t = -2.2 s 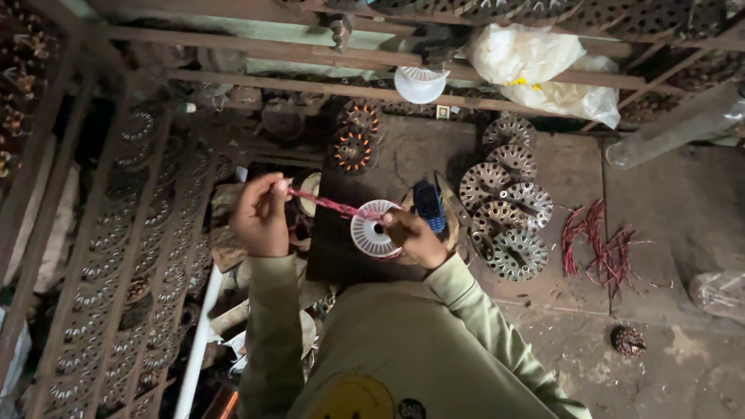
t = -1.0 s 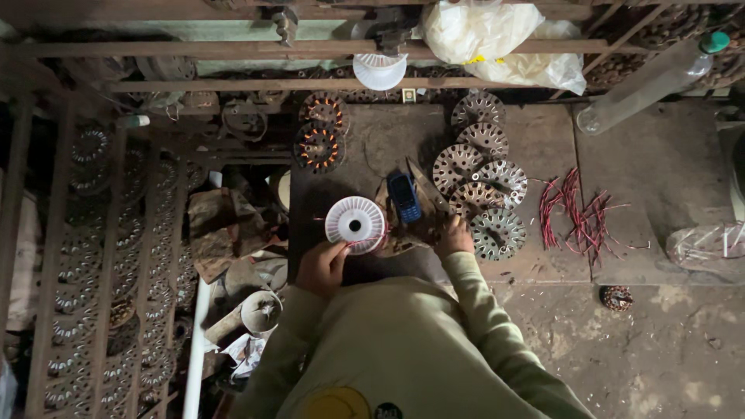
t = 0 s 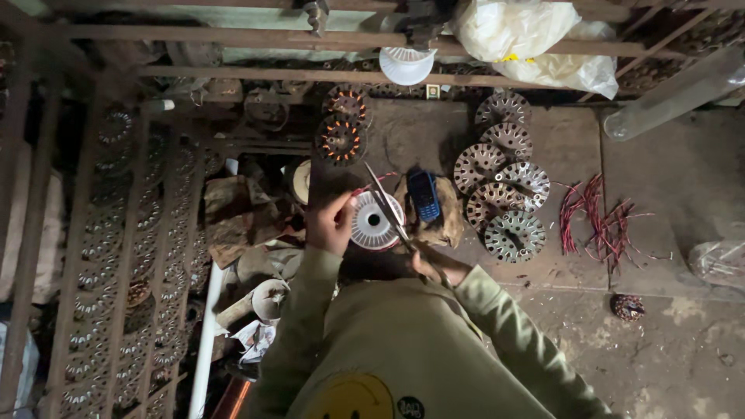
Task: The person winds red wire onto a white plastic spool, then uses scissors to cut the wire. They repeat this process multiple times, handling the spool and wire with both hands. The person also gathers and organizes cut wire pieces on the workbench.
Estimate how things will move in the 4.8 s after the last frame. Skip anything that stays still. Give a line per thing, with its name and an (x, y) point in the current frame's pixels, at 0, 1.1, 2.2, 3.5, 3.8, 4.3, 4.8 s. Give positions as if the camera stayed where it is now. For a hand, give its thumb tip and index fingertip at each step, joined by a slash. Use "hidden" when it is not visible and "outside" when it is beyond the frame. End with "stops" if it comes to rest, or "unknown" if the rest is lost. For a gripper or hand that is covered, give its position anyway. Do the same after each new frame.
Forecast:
bundle of red twisted wire: (359, 192) (361, 207) (395, 241) (381, 216) (383, 214) (389, 219) (381, 217)
large metal scissors: (396, 221) (388, 221) (456, 212) stops
left hand: (353, 202)/(351, 193) (360, 200)/(371, 204) (382, 250)/(397, 244) (374, 204)/(391, 196) (377, 198)/(387, 186) (390, 206)/(397, 191) (382, 231)/(389, 220)
right hand: (411, 262)/(404, 257) (404, 281)/(401, 272) (418, 238)/(407, 217) (384, 212)/(380, 211) (390, 210)/(387, 213) (403, 211)/(391, 215) (394, 231)/(385, 235)

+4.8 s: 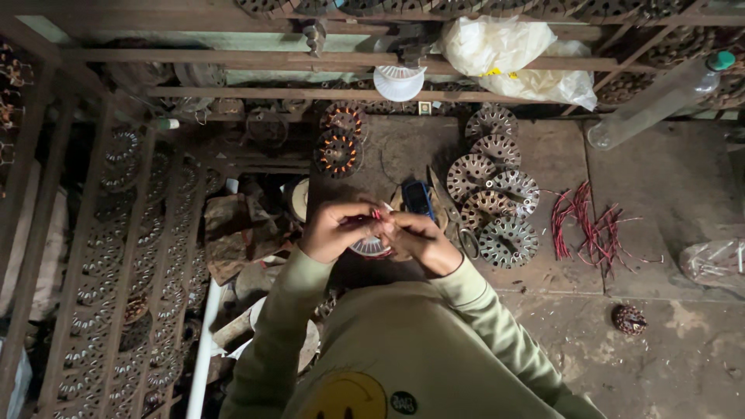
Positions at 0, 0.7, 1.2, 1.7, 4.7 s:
bundle of red twisted wire: (377, 216) (260, 192) (293, 206) (311, 210) (369, 225)
left hand: (378, 228)/(384, 218) (203, 185)/(207, 180) (226, 191)/(231, 184) (267, 188)/(245, 172) (364, 231)/(363, 224)
right hand: (390, 229)/(381, 234) (329, 204)/(328, 218) (367, 212)/(374, 235) (377, 225)/(379, 240) (570, 305)/(551, 299)

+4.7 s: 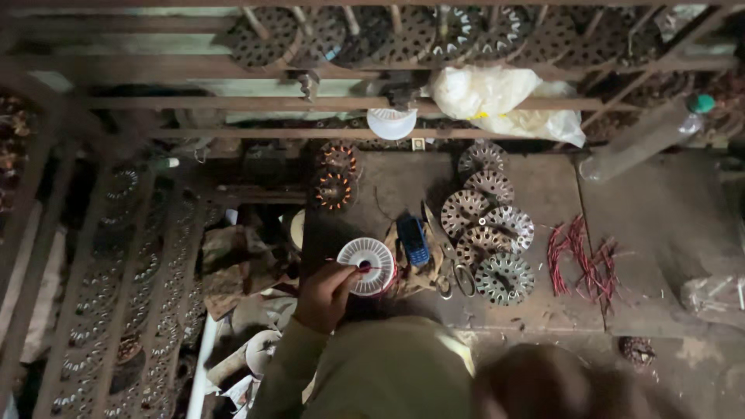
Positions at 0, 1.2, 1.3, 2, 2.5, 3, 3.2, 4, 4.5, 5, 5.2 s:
bundle of red twisted wire: (361, 270) (348, 250) (344, 243) (346, 236) (327, 242) (313, 238) (307, 239) (384, 277) (575, 270) (600, 272) (588, 261)
large metal scissors: (447, 250) (455, 261) (458, 251) (383, 262) (358, 257) (349, 265) (393, 251) (447, 271) stops
left hand: (355, 276)/(355, 269) (343, 256)/(344, 253) (341, 251)/(342, 245) (340, 244)/(339, 234) (322, 252)/(322, 236) (308, 241)/(312, 228) (302, 239)/(308, 229) (391, 251)/(398, 260) (555, 271)/(556, 253) (517, 307)/(510, 297) (547, 309)/(542, 300)
right hand: (550, 386)/(532, 376) (447, 259)/(443, 267) (455, 280)/(445, 285) (408, 294)/(389, 289) (371, 312)/(363, 285) (358, 321)/(368, 319) (391, 292)/(391, 294) (446, 280)/(450, 276) (567, 294)/(548, 299) (608, 268)/(620, 269) (583, 272)/(593, 276)

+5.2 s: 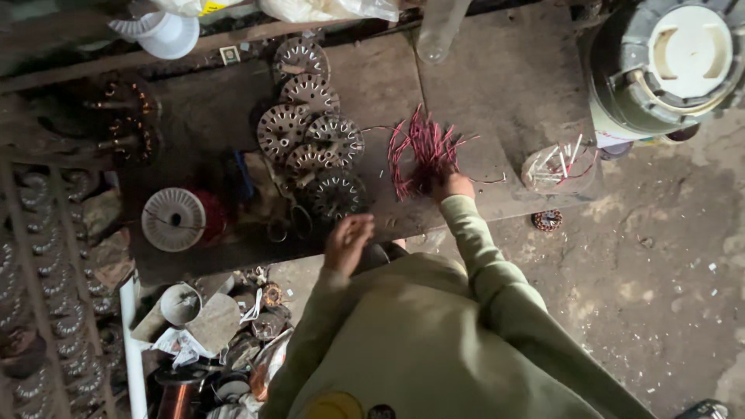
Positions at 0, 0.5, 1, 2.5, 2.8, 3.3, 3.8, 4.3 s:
bunch of cut red wire pieces: hidden hidden hidden (522, 82) (525, 97) stops
left hand: (370, 222)/(370, 213) (421, 174)/(412, 159) (463, 170)/(463, 156) (456, 163)/(437, 170) (443, 156)/(432, 156) (445, 161)/(434, 146) (451, 155)/(437, 141) (441, 168)/(429, 169)
right hand: (427, 170)/(440, 171) (452, 189)/(456, 198) (469, 148)/(474, 145) (487, 108)/(506, 97) (454, 180)/(453, 162) (478, 127)/(501, 117) (477, 118)/(481, 118) (447, 148)/(455, 149)

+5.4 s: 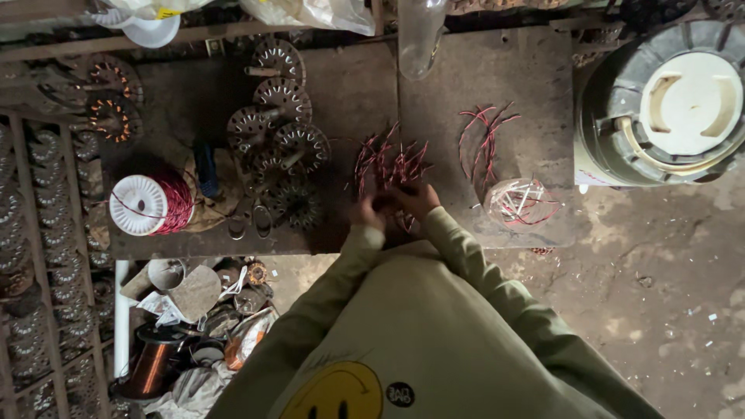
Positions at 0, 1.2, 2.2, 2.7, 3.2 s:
left hand: (394, 187)/(390, 177) (438, 194)/(435, 177) (408, 194)/(404, 185) (408, 180)/(400, 169) (409, 173)/(400, 161)
right hand: (380, 180)/(382, 180) (442, 147)/(443, 147) (406, 185)/(411, 183) (450, 147)/(457, 144) (445, 150)/(451, 151)

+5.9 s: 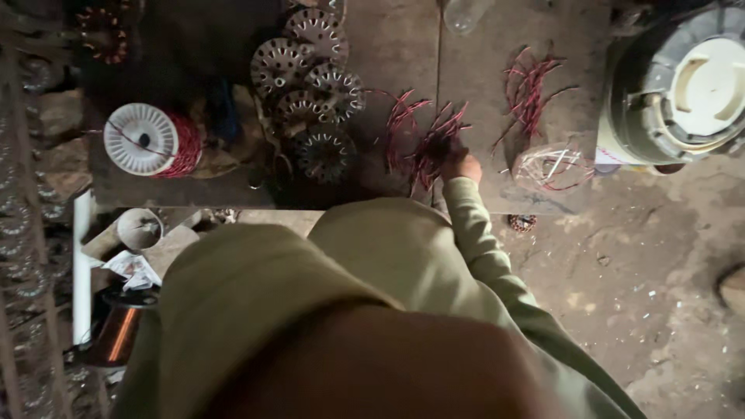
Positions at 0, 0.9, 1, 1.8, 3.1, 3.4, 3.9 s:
bunch of cut red wire pieces: (530, 95) (530, 95) (530, 95) (530, 95) (548, 88) (559, 83) (543, 99)
left hand: outside (434, 149)/(435, 145) (446, 151)/(444, 150) (454, 167)/(450, 161) (456, 133)/(452, 128) (454, 136)/(449, 128) (466, 141)/(456, 106)
right hand: (440, 144)/(458, 151) (474, 142)/(471, 144) (484, 148)/(483, 148) (491, 153)/(485, 145) (537, 98)/(536, 94) (553, 87)/(555, 83) (480, 136)/(510, 108)

